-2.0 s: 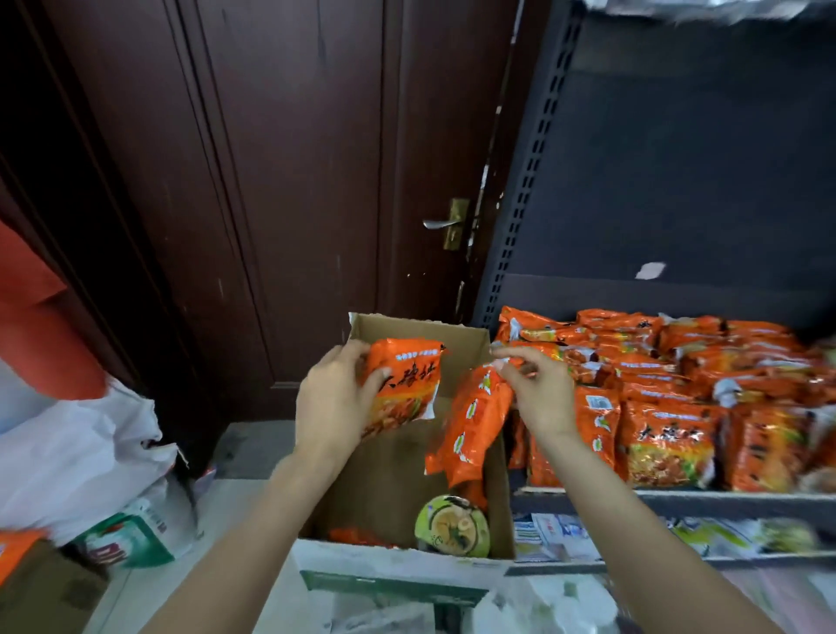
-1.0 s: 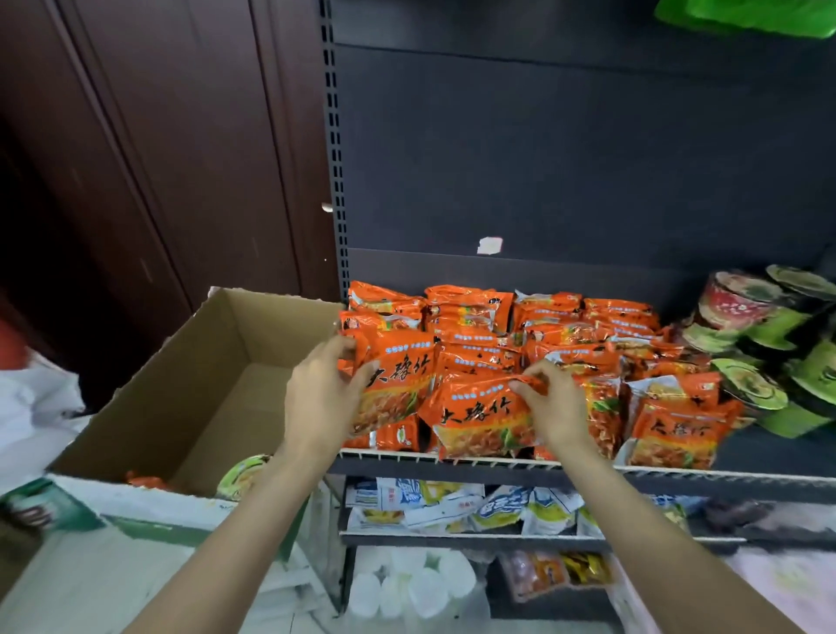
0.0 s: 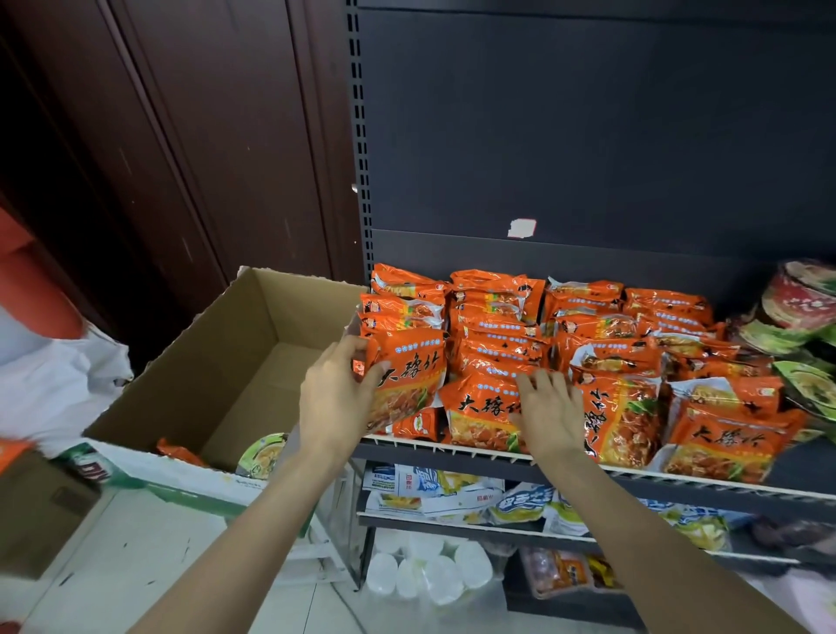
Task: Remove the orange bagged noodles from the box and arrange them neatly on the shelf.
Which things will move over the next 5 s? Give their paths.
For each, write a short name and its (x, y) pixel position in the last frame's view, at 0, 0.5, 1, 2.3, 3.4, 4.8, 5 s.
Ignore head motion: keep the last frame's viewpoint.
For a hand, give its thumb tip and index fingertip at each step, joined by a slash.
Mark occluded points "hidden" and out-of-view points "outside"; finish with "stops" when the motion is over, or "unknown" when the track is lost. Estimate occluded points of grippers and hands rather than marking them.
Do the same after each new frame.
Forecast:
orange noodle packet: (405, 376) (388, 345) (385, 396) (382, 399) (384, 389) stops
orange noodle packet: (486, 414) (503, 415) stops
orange noodle packet: hidden hidden hidden hidden (315, 407) (511, 298) (634, 300)
left hand: (387, 357)/(368, 344) (348, 328)/(335, 319) (351, 366)/(350, 356) (336, 369)/(336, 350) (303, 448)/(322, 419) (501, 300)/(500, 310) (574, 313)/(582, 301)
right hand: (509, 407)/(519, 370) (442, 363)/(466, 314) (398, 392)/(407, 343) (387, 371)/(389, 346) (299, 400)/(317, 362) (518, 355)/(523, 328) (644, 335)/(649, 321)

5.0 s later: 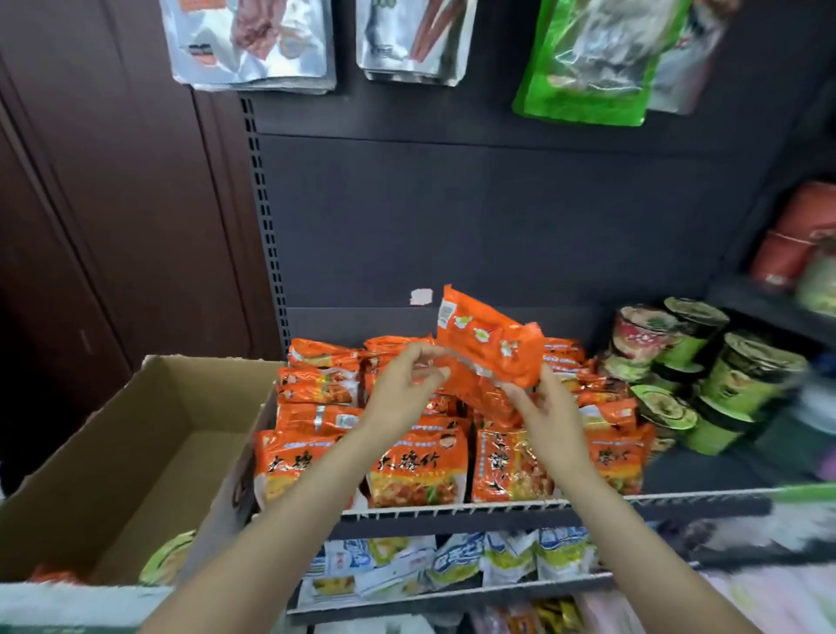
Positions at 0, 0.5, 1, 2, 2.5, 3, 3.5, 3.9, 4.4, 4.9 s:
orange noodle packet: (487, 353) (511, 327) (515, 339) (480, 377) (478, 379) hidden hidden hidden hidden hidden
orange noodle packet: (55, 574) (55, 574) (55, 574) (55, 574) (55, 574) (55, 574) (55, 574) (55, 574) (77, 578) (91, 522)
left hand: (448, 368)/(451, 357) (531, 322)/(519, 300) (523, 315)/(527, 307) (477, 388)/(480, 383) (481, 381)/(481, 372) (431, 364)/(425, 356) (100, 509)/(102, 504) outside outside outside
right hand: (502, 379)/(503, 367) (529, 331)/(528, 321) (539, 328)/(540, 317) (513, 365)/(519, 359) (508, 351)/(532, 369) (476, 359)/(462, 357) (233, 452)/(215, 456) (85, 509)/(91, 492) (38, 588)/(58, 575) (94, 485)/(88, 491)

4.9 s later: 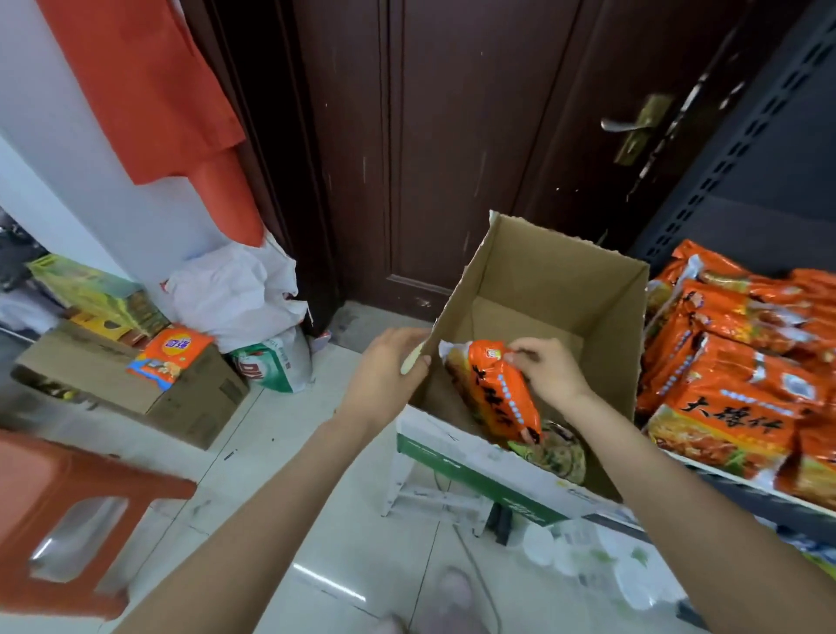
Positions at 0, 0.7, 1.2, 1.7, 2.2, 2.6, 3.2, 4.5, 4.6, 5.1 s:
orange noodle packet: (494, 388) outside outside outside outside outside outside outside outside outside
left hand: (427, 354)/(431, 328) outside outside outside outside outside outside outside outside outside
right hand: (503, 355)/(497, 359) outside outside outside outside outside outside outside outside outside

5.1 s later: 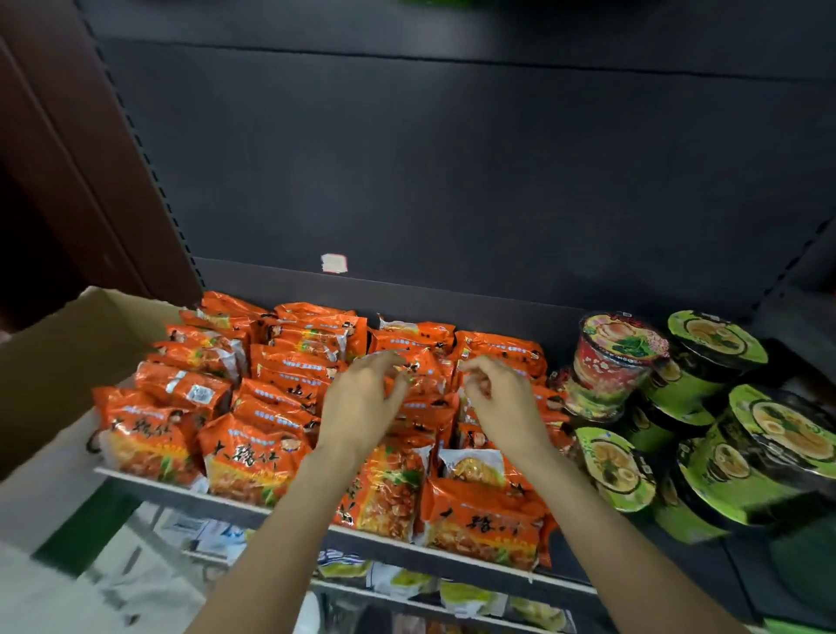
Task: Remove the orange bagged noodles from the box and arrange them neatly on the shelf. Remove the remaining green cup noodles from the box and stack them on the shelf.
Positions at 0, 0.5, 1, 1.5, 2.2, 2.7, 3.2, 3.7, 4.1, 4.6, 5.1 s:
green noodle cup: hidden (7, 493) (7, 493) (7, 493) outside outside (326, 488) (642, 459) (642, 440) stops
left hand: (402, 367)/(403, 353) (61, 427)/(68, 426) outside (40, 468)/(73, 436) (14, 414)/(17, 413) outside (287, 452)/(306, 411) (618, 439)/(607, 396) (628, 427)/(611, 395) (641, 404)/(625, 370) (625, 343)/(584, 318)
right hand: (467, 374)/(456, 365) (180, 417)/(173, 409) outside/(49, 406) (23, 453)/(91, 392) (18, 451)/(80, 396) outside (334, 530)/(419, 455) (643, 491)/(715, 442) (651, 466)/(700, 415) (761, 452)/(750, 402) (690, 358)/(702, 317)

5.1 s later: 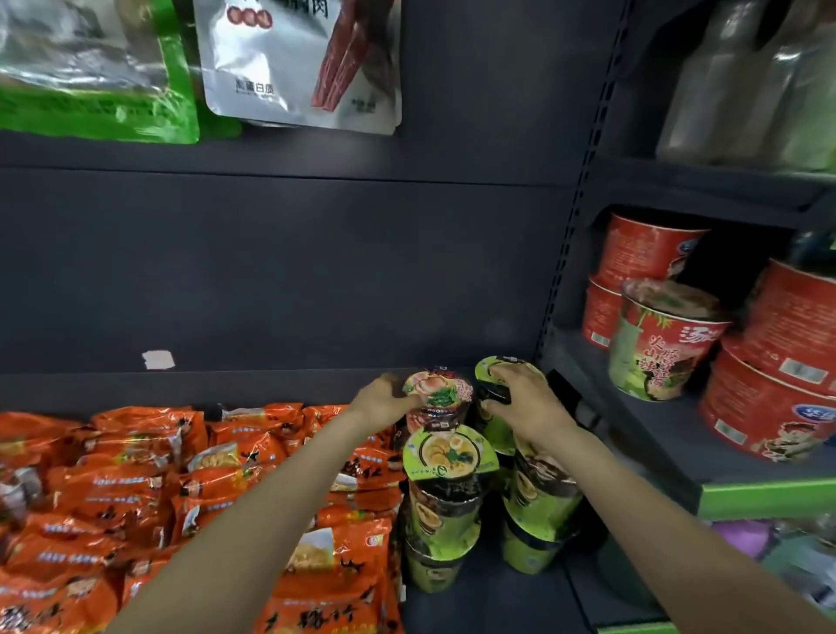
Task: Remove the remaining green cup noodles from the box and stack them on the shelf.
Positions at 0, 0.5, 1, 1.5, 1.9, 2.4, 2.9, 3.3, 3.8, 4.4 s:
left hand: (428, 396)/(402, 377) (427, 394)/(417, 381) (423, 381)/(405, 373) (389, 429)/(391, 407) (400, 442)/(404, 409) (406, 442)/(407, 410) (405, 441)/(410, 409) (410, 441)/(409, 417) (414, 447)/(418, 413) (419, 446)/(426, 411)
right hand: (481, 399)/(489, 362) (516, 402)/(492, 361) (465, 390)/(470, 347) (421, 394)/(432, 361) (420, 397)/(428, 367) (428, 402)/(421, 370) (421, 396)/(427, 363) (420, 396)/(430, 362) (433, 406)/(425, 369) (449, 409)/(428, 373)

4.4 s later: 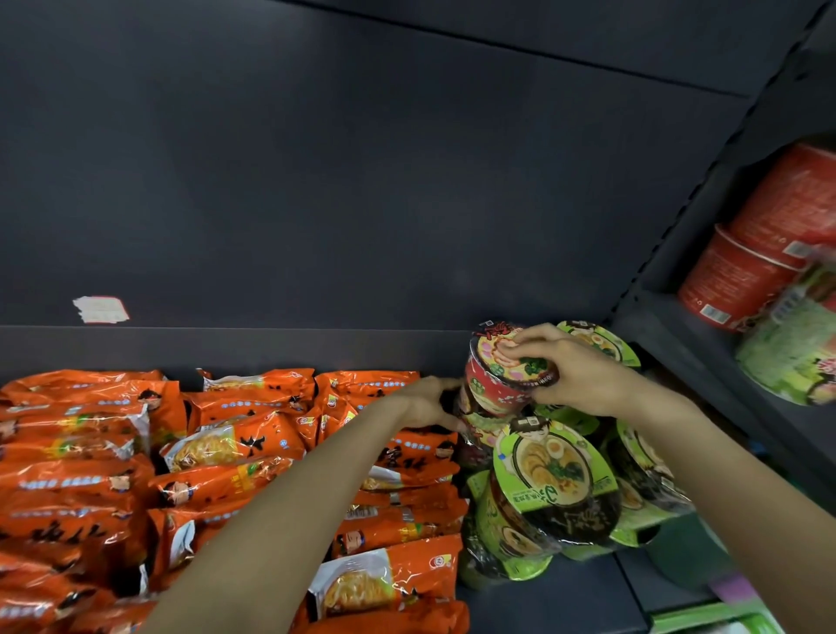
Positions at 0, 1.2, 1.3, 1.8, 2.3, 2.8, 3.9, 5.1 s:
red noodle cup: (504, 369) (502, 371) (502, 371) (496, 369) (519, 372) (518, 366) (524, 367) (553, 397)
green noodle cup: (593, 358) (593, 358) (593, 358) (593, 358) (586, 373) (581, 369) (577, 368) (655, 400)
left hand: (468, 429)/(467, 381) (455, 428)/(446, 378) (455, 427)/(446, 377) (458, 410)/(450, 375) (526, 345)/(532, 316) (544, 379)/(532, 344) (549, 377)/(540, 345) (663, 593)/(626, 525)
right hand: (525, 394)/(495, 345) (511, 393)/(493, 352) (501, 391)/(489, 344) (513, 393)/(489, 356) (591, 364)/(582, 332) (580, 373)/(579, 349) (599, 385)/(568, 339) (706, 599)/(698, 546)

